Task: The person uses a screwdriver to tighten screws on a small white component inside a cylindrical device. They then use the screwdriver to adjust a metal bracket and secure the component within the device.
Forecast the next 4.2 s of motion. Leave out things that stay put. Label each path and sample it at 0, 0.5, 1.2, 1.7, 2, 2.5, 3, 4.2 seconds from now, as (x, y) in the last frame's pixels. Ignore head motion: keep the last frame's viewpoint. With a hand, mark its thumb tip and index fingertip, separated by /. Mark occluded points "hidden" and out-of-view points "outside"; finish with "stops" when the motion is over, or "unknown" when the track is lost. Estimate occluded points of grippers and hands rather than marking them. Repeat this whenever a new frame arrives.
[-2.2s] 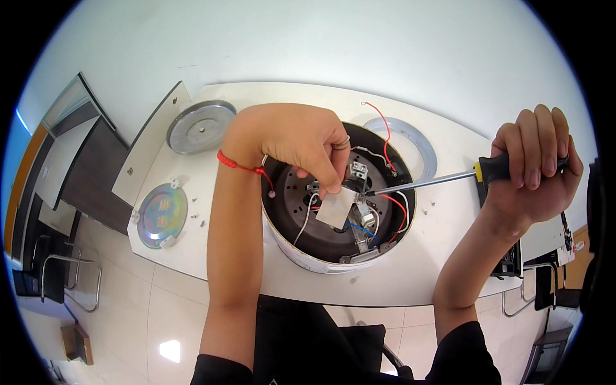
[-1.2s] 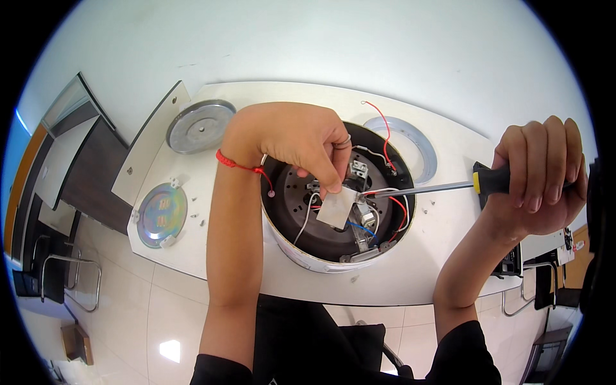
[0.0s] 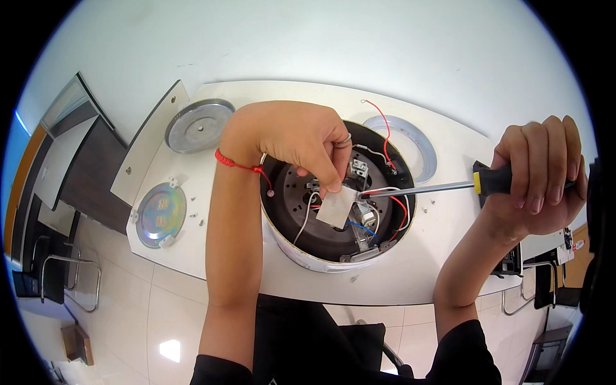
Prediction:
black and yellow screwdriver: (483, 182) (485, 186) (489, 200) (487, 189) (486, 189) (488, 192) (490, 194) (500, 171)
small white square component with wires: (337, 207) (336, 207) (337, 207) (337, 206) (337, 206) (334, 207) (340, 202) (335, 187)
left hand: (335, 192)/(327, 179) (334, 191)/(326, 179) (334, 193)/(328, 180) (332, 191)/(327, 180) (333, 192)/(327, 180) (332, 189)/(324, 178) (339, 187)/(332, 174) (335, 169)/(326, 147)
right hand: (581, 163)/(568, 178) (582, 172)/(571, 182) (578, 222)/(570, 213) (579, 193)/(568, 201) (578, 191)/(568, 201) (578, 193)/(569, 201) (580, 198)/(570, 206) (579, 166)/(574, 181)

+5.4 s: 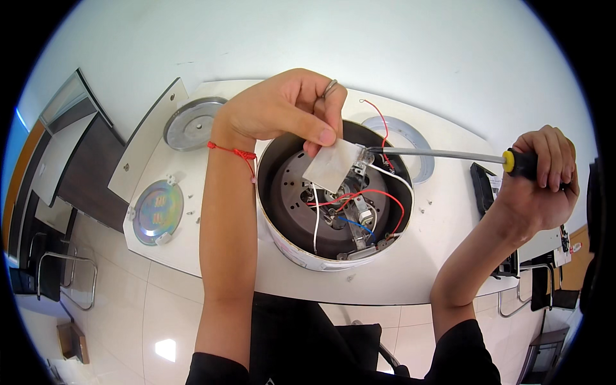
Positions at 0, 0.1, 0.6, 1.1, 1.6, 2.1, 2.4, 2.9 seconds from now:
black and yellow screwdriver: (497, 160) (497, 160) (497, 163) (495, 164) (493, 171) (488, 179) (483, 171) (476, 160)
small white square component with wires: (332, 166) (332, 166) (333, 160) (330, 164) (333, 174) (334, 192) stops
left hand: (331, 146)/(323, 129) (331, 144)/(323, 128) (331, 138)/(321, 123) (331, 143)/(321, 125) (337, 154)/(326, 134) (341, 176)/(329, 156) (341, 178)/(328, 159) (343, 177)/(331, 161)
right hand: (571, 168)/(567, 176) (571, 168)/(567, 176) (575, 170)/(570, 179) (575, 166)/(570, 177) (579, 168)/(572, 178) (588, 164)/(575, 163) (581, 198)/(569, 135) (580, 173)/(565, 101)

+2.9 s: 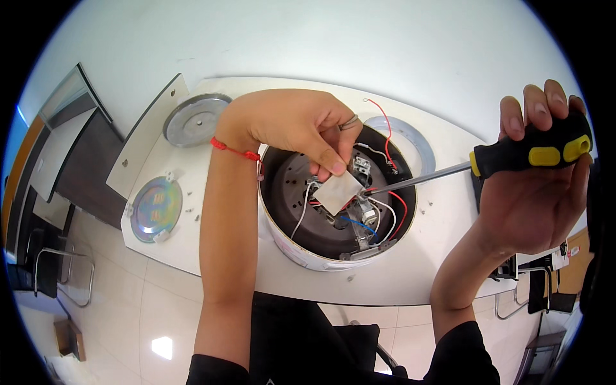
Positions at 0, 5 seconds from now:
black and yellow screwdriver: (481, 163) (359, 95)
small white square component with wires: (338, 192) (326, 212)
left hand: (347, 177)/(334, 160) (323, 196)/(322, 179)
right hand: (583, 178)/(569, 107) (497, 55)/outside

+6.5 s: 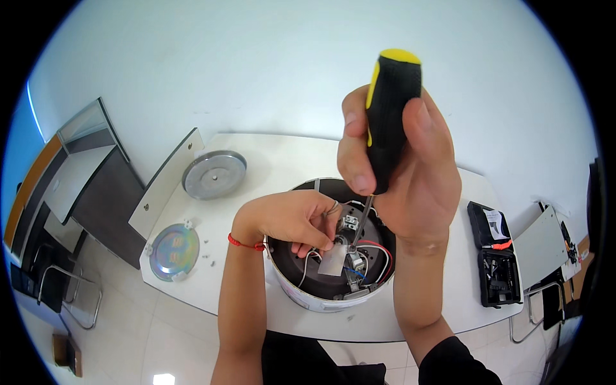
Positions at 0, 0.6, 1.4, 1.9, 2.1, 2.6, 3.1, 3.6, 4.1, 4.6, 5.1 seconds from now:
black and yellow screwdriver: (383, 164) (385, 166) (391, 164) (396, 169) (390, 168) (384, 164) (379, 164) (382, 167) (385, 164) (372, 168) (375, 170)
right hand: (439, 90)/(351, 74) (446, 93)/(356, 81) (452, 102)/(358, 85) (463, 107)/(359, 84) (456, 98)/(352, 86) (440, 98)/(347, 84) (438, 97)/(347, 97) (438, 92)/(346, 90) (422, 113)/(352, 79) (426, 111)/(327, 98) (410, 131)/(344, 94)

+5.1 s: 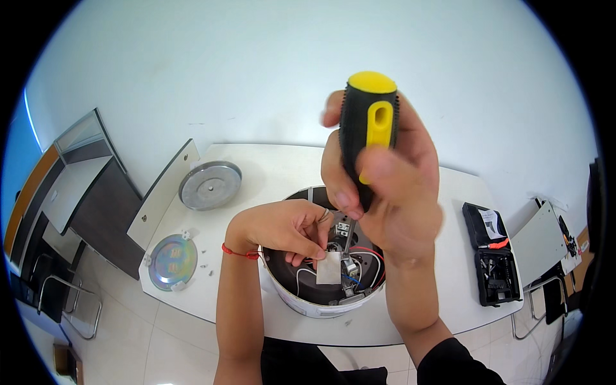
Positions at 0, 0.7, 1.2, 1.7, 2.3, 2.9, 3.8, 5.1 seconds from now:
black and yellow screwdriver: (362, 179) (368, 182) (386, 183) (383, 191) (400, 185) (376, 184) (375, 175) (379, 174)
right hand: (393, 141)/(332, 105) (409, 129)/(338, 104) (383, 153)/(376, 104) (388, 170)/(371, 118) (411, 170)/(357, 104) (420, 142)/(336, 110) (420, 113)/(332, 105) (404, 127)/(341, 110)

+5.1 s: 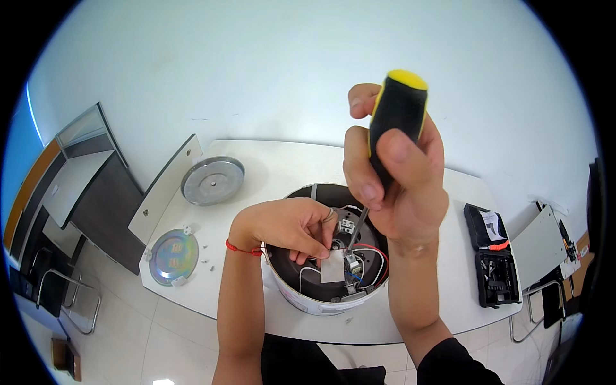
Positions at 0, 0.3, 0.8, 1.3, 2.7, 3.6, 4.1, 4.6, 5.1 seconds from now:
black and yellow screwdriver: (384, 170) (359, 178) (370, 176) (372, 174) (366, 180) (374, 181) (358, 180) (368, 169) (367, 167)
right hand: (410, 125)/(347, 107) (395, 122)/(320, 106) (392, 125)/(342, 100) (400, 119)/(337, 107) (367, 130)/(336, 100) (434, 126)/(322, 108) (350, 138)/(344, 107) (400, 114)/(344, 96) (368, 114)/(368, 69)

